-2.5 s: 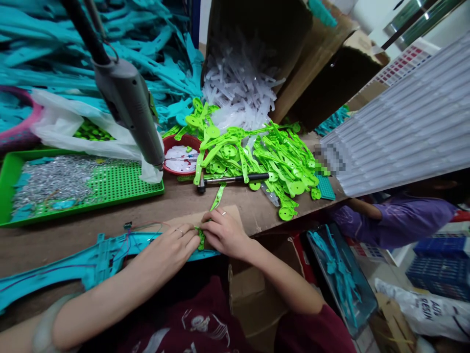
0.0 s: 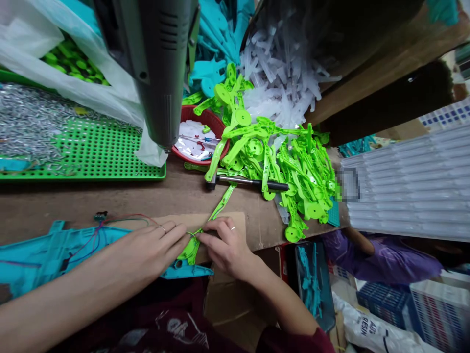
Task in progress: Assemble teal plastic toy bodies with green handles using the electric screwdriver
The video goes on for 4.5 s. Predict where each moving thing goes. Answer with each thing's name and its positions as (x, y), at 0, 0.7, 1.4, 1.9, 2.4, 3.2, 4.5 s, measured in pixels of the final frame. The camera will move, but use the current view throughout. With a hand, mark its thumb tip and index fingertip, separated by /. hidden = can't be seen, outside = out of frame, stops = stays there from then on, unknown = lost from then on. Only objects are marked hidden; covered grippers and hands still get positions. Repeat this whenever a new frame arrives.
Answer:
teal plastic toy bow body: (51, 255) (50, 242) (49, 265) (49, 260) (51, 264) (42, 273) (32, 276)
green handle base half: (213, 218) (212, 218) (212, 218) (212, 217) (212, 217) (209, 227) (210, 222)
left hand: (159, 247)/(189, 242) (164, 241)/(193, 240) (166, 249)/(189, 241) (165, 248)/(191, 244) (161, 254)/(188, 250) (150, 264)/(174, 250) (165, 269)/(167, 271)
right hand: (209, 243)/(197, 236) (208, 244)/(195, 235) (208, 244)/(195, 235) (210, 244)/(195, 237) (209, 244)/(195, 237) (208, 255)/(195, 245) (193, 252)/(184, 247)

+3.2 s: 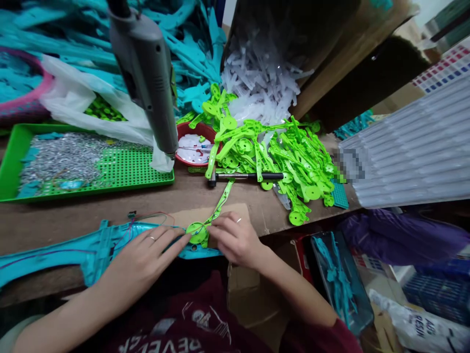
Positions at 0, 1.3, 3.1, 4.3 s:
left hand: (171, 247)/(189, 236) (182, 246)/(185, 252) (160, 254)/(184, 249) unknown
right hand: (216, 236)/(205, 229) (204, 236)/(196, 234) (237, 93)/(230, 97) (210, 232)/(216, 223)

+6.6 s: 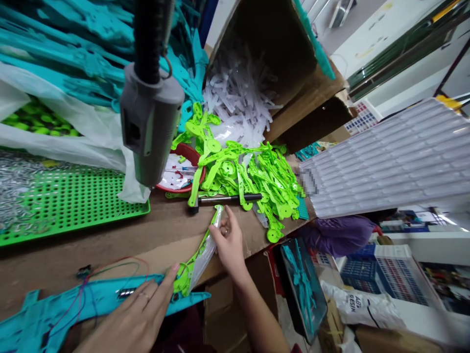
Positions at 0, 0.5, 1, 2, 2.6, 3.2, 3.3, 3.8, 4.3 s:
teal plastic toy bow body: (29, 326) (27, 333) (43, 309) hidden (18, 346) (7, 352) stops
green handle base half: (200, 248) (198, 251) (199, 252) hidden (198, 253) (173, 292) (168, 297) hidden hidden
translucent plastic blade insert: (205, 255) (203, 261) (228, 279) stops
green handle cover half: hidden hidden hidden (227, 287) (239, 258) (198, 254) stops
left hand: (163, 317)/(173, 289) (169, 318)/(184, 285) (137, 304)/(177, 282) unknown
right hand: (211, 227)/(223, 206) (216, 224)/(222, 210) (227, 194)/(223, 182) (200, 342)/(210, 293) (224, 289)/(230, 263) (182, 295)/(181, 274) (178, 296)/(179, 280) (169, 298)/(186, 295) (166, 301)/(184, 294)

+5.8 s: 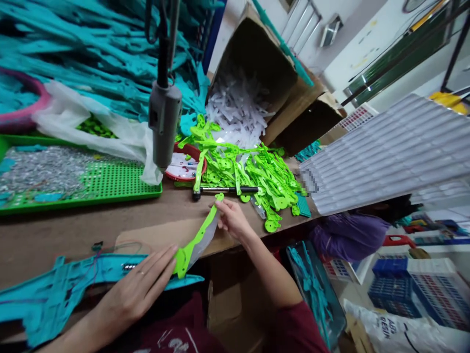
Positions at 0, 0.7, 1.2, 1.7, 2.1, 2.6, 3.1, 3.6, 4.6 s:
teal plastic toy bow body: (51, 292) (42, 277) (27, 283) (46, 290) (46, 290) (46, 290) (66, 294) (53, 302) (15, 318)
translucent plastic blade insert: (204, 239) (197, 234) (200, 232) (173, 228) stops
green handle cover half: (199, 234) (195, 229) (194, 232) (190, 229) (190, 229) (190, 229) (187, 231) (188, 237) (183, 240)
grey electric screwdriver: (164, 126) (164, 126) (164, 126) (164, 126) (153, 90) (85, 83) (72, 110) (87, 92) (217, 162)
left hand: (157, 281)/(181, 263) (202, 230)/(205, 233) (199, 237)/(196, 244) (96, 195)/(105, 199) (74, 211)/(102, 187) (85, 203)/(96, 182) (158, 270)/(173, 249) (159, 268)/(174, 243) (148, 281)/(167, 254)
right hand: (218, 200)/(213, 207) (208, 202)/(208, 207) (215, 194)/(212, 204) (195, 160)/(203, 147) (124, 106)/(140, 88) (49, 102)/(77, 86) (34, 127)/(60, 117) (58, 113)/(82, 99) (197, 167)/(203, 158)

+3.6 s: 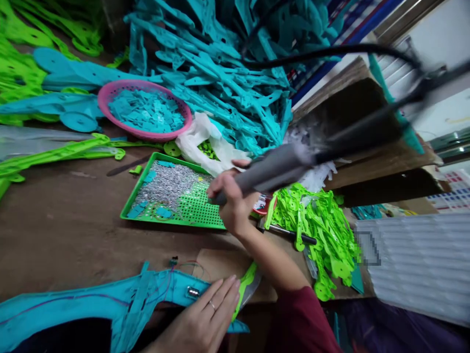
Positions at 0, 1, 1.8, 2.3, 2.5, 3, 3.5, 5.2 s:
teal plastic toy bow body: (136, 304) (115, 311) (139, 299) (106, 303) (109, 305) (109, 306) (133, 299) (125, 291)
green handle cover half: (245, 283) (242, 287) (242, 276) (236, 276) (237, 276) (235, 275) (241, 272) (245, 257)
grey electric screwdriver: (264, 174) (340, 258) (230, 172) (336, 271) (334, 296) (307, 285) (242, 166) hidden
left hand: (224, 318)/(239, 293) (215, 331)/(234, 305) (224, 302)/(237, 278) (201, 317)/(225, 295) (203, 317)/(226, 297) (205, 313)/(224, 294) (215, 301)/(232, 279) (211, 298)/(228, 281)
right hand: (229, 178)/(238, 160) (299, 239)/(302, 226) (194, 173)/(202, 157) (307, 259)/(310, 248) (293, 281)/(298, 263) (273, 300)/(272, 270) (209, 167)/(215, 156) unknown

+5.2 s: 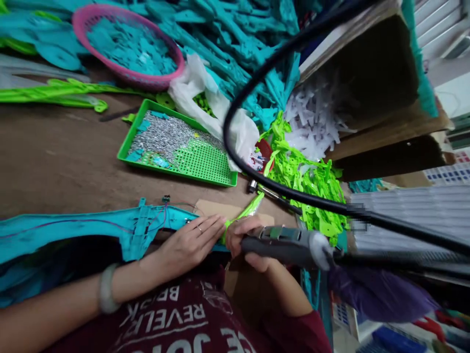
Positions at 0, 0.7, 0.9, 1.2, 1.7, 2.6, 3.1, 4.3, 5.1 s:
teal plastic toy bow body: (138, 227) (138, 228) (139, 227) (132, 227) (147, 218) (143, 229) (160, 229) stops
translucent plastic blade insert: (254, 211) (242, 217) (238, 219) (232, 222) (234, 219) (247, 216) (255, 229) (265, 228) (264, 229)
green handle cover half: (245, 213) (242, 223) (243, 217) (231, 217) (234, 215) (243, 213) (250, 223) (258, 222) (259, 222)
thin wires with small switch: (166, 200) hidden hidden hidden (159, 210) (159, 213) (178, 220) (187, 226) (192, 215)
left hand: (213, 239)/(228, 227) (130, 246)/(132, 224) (132, 244)/(134, 223) (155, 229)/(157, 189) (132, 236)/(157, 221) (145, 230)/(163, 220) (160, 223)/(180, 222) (176, 218)/(175, 223) (176, 227)/(178, 228)

